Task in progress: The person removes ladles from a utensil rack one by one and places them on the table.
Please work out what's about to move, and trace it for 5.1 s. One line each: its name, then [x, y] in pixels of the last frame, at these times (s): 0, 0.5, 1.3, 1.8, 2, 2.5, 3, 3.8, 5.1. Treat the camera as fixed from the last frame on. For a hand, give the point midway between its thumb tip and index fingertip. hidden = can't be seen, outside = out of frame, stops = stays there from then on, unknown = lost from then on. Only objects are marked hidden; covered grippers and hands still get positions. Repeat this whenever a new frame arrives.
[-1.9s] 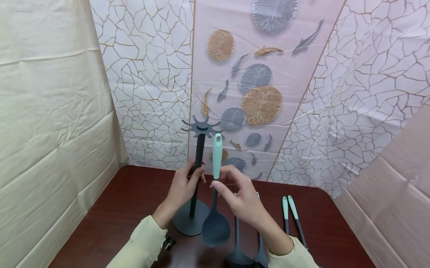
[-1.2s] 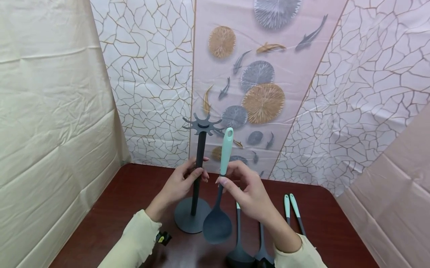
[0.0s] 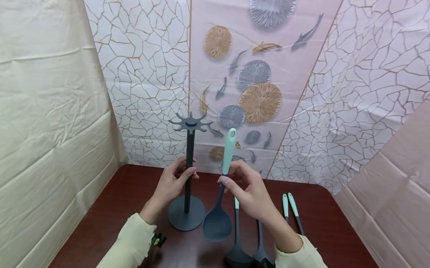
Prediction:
dark gray ladle with mint handle: [222, 185] [219, 185] [219, 185] [219, 185] [219, 185] [218, 185] [219, 187] [217, 189] [217, 194]

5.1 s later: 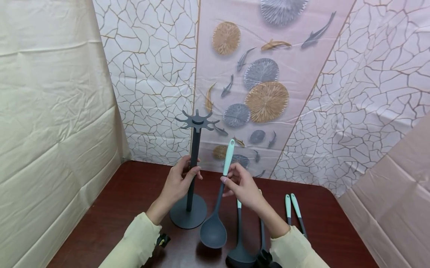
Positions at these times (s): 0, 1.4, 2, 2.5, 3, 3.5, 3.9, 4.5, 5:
dark gray ladle with mint handle: [221, 194] [224, 199] [221, 203] [220, 206] [220, 209] [219, 212] [219, 213] [217, 219] [217, 222]
right hand: [227, 175] [231, 181] [227, 185] [227, 187] [226, 190] [225, 193] [225, 195] [223, 200] [222, 204]

